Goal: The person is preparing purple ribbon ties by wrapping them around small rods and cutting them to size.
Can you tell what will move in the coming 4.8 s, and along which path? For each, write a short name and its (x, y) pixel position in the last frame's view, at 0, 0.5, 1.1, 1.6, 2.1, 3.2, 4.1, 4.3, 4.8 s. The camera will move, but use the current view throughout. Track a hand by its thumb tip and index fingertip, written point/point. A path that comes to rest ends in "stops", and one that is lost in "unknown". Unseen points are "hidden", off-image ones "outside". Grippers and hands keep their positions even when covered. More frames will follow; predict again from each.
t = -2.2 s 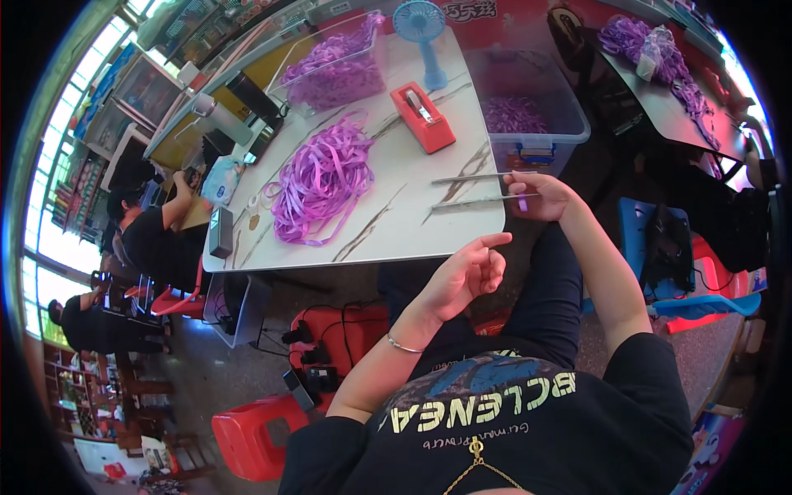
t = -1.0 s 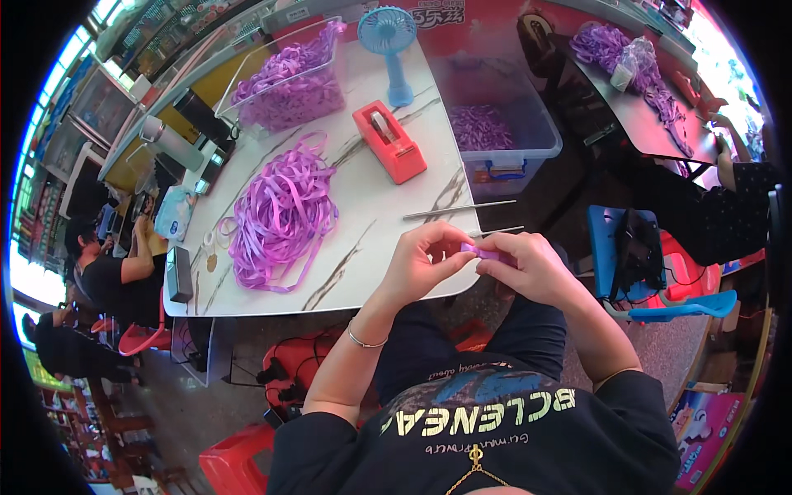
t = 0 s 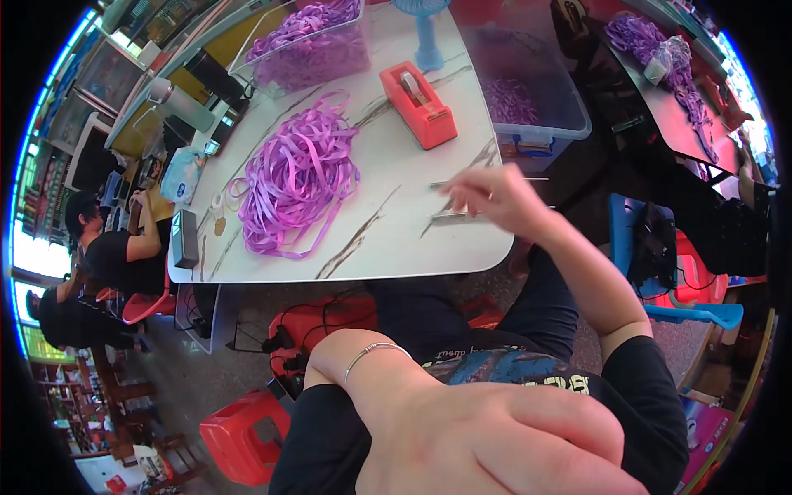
left hand: outside (443, 266)/(422, 266) (360, 189)/(354, 184) (364, 167)/(353, 155) (326, 119)/(321, 125) (208, 43)/(207, 52) outside outside outside
right hand: (459, 193)/(452, 192) (442, 244)/(439, 237) (441, 243)/(446, 240) stops

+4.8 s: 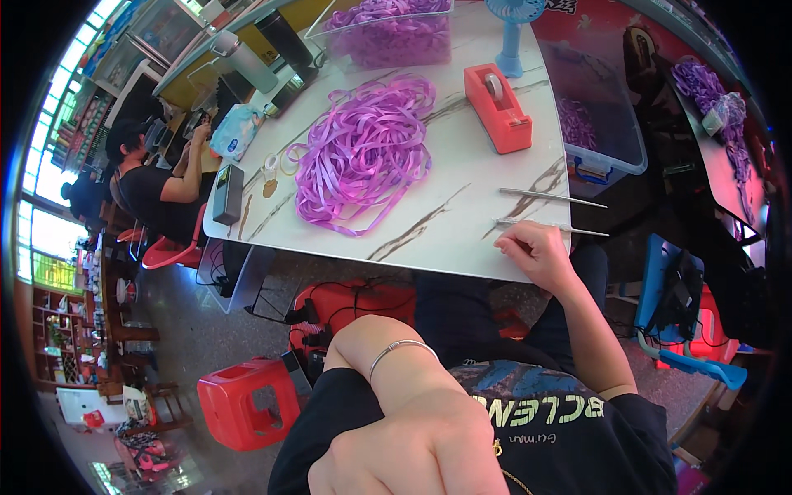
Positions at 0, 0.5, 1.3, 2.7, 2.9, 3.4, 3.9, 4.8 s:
left hand: outside outside outside (444, 192)/(416, 178) (449, 199)/(418, 184) (421, 230)/(410, 211) (394, 254)/(393, 241) (404, 284)/(407, 275)

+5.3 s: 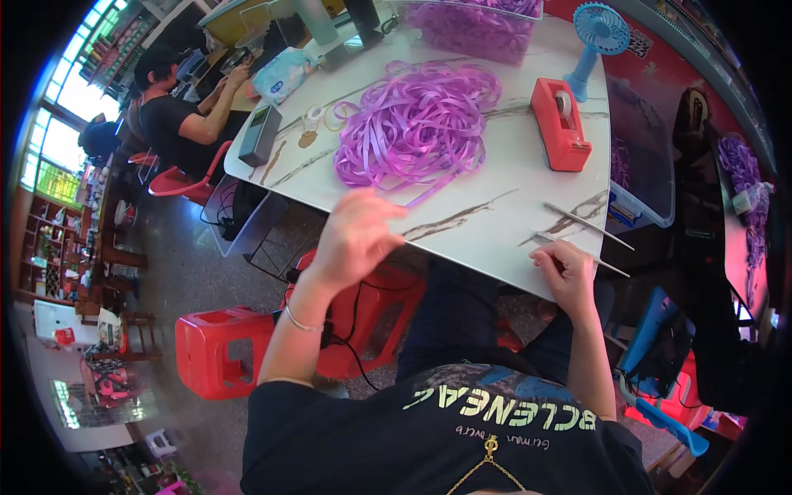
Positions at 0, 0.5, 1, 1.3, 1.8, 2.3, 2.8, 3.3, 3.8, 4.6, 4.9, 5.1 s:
purple ribbon loop: hidden hidden (359, 61) outside (473, 78) (529, 90) (500, 92) (558, 110) (594, 108) (708, 152) (694, 224) (684, 266)
tangled pile of purple ribbons: (415, 129) (415, 129) (415, 129) (415, 129) (415, 129) (415, 129) (423, 144) (438, 137) (420, 127) (411, 129) (406, 133) (423, 129)
left hand: (396, 236)/(390, 234) (380, 108)/(375, 106) (346, 14)/(350, 21) outside (584, 23)/(583, 36) (518, 30)/(503, 59) (436, 108)/(441, 79) (408, 57)/(424, 70) (465, 174)/(492, 136) (348, 4)/(344, 23) (391, 82)/(385, 80) (416, 104)/(420, 78)
right hand: (538, 255)/(541, 255) (541, 251)/(542, 253) (549, 244)/(547, 249) (546, 244)/(544, 248) (553, 217)/(554, 184) (508, 93)/(501, 110) (491, 56)/(461, 82) (585, 70)/(551, 76) (614, 25)/(567, 29) (755, 197)/(744, 164) (725, 252)/(729, 204) (732, 289)/(728, 225)

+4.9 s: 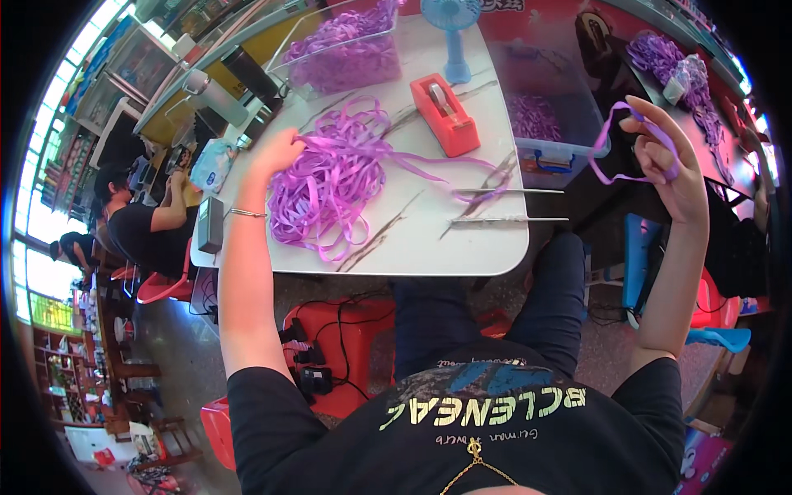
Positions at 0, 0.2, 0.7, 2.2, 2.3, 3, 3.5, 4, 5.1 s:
purple ribbon loop: (604, 139) (600, 184) (602, 269) (578, 254) (576, 256) (552, 242) (571, 258) (541, 277) (554, 200)
left hand: (299, 142)/(295, 142) (322, 154)/(319, 130) (418, 171)/(414, 164) (558, 244)/(567, 249) (560, 244)/(569, 247) (531, 191)/(543, 203) (503, 256)/(503, 262) (527, 277)/(524, 281) (535, 174)/(534, 174)
right hand: (651, 146)/(634, 97) (668, 177)/(632, 117) (663, 235)/(646, 227) (589, 240)/(589, 232) (593, 239)/(592, 234) (555, 318)/(551, 318) (610, 273)/(626, 245) (559, 270)/(546, 263) (560, 204)/(551, 209)

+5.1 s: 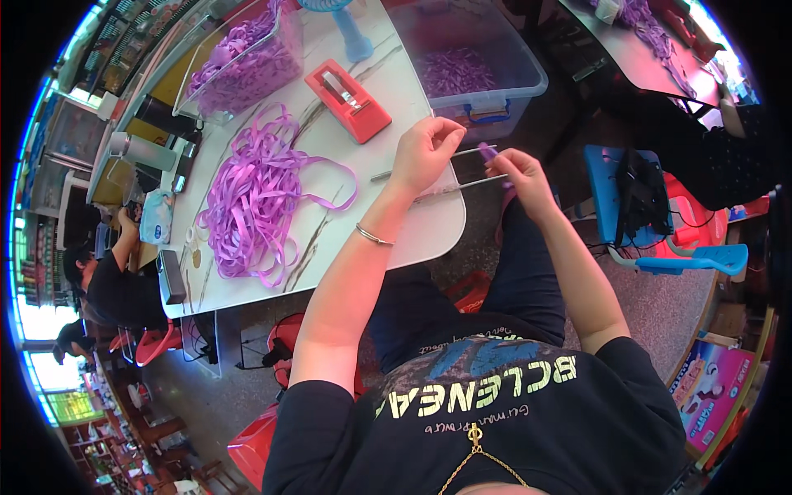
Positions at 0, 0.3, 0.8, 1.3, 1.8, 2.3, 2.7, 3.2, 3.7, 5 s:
purple ribbon loop: (489, 155) (475, 161) (478, 182) (489, 246) (495, 251) (471, 102) (451, 136) (480, 195) (471, 149) (473, 171)
left hand: (458, 134)/(458, 133) (466, 146)/(462, 145) (468, 148)/(458, 147) (465, 140)/(459, 137) (465, 141)/(455, 142) (466, 148)/(459, 148) (454, 151)/(451, 155) (464, 160)/(462, 156) (457, 158)/(462, 155) (472, 177)/(461, 156)
right hand: (497, 158)/(489, 165) (477, 169)/(469, 174) (489, 217)/(480, 222) (511, 345)/(503, 342) (519, 358)/(511, 351) outside/(443, 4) (432, 66)/(421, 82) (499, 247)/(491, 257) (481, 116)/(462, 121) (482, 194)/(478, 199)

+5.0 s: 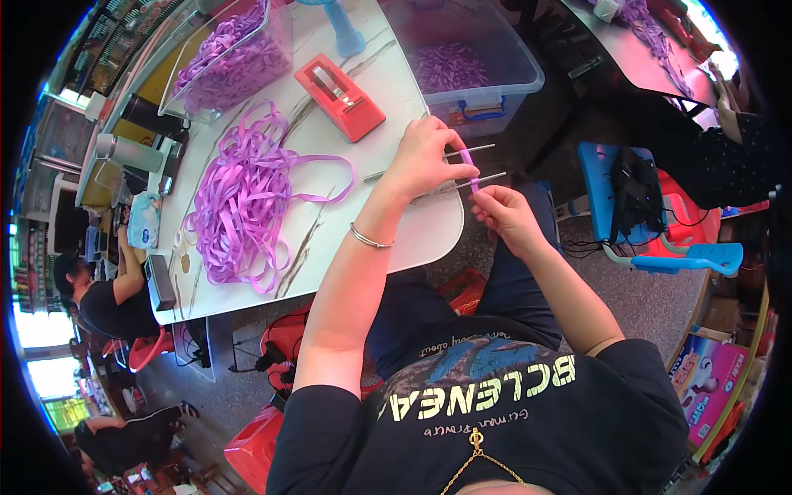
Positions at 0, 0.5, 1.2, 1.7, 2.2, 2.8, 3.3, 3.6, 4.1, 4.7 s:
purple ribbon loop: (470, 170) (471, 169) (473, 172) (476, 173) (475, 173) (477, 195) (473, 173) (477, 179) (475, 177) (478, 173)
left hand: (470, 176)/(458, 154) (450, 201)/(473, 203) (451, 187)/(485, 193) (456, 188)/(485, 185) (457, 188)/(484, 185) (460, 190)/(484, 191) (456, 187)/(481, 191) (456, 187)/(480, 191) (458, 188)/(481, 190) (457, 189)/(488, 185)
right hand: (479, 193)/(474, 198) (478, 193)/(475, 205) (487, 187)/(486, 206) (352, 88)/(357, 90) (357, 106)/(362, 111) (368, 110)/(380, 114) (424, 135)/(434, 139) (466, 164)/(478, 162) (475, 169)/(489, 163) (484, 149)/(480, 157)

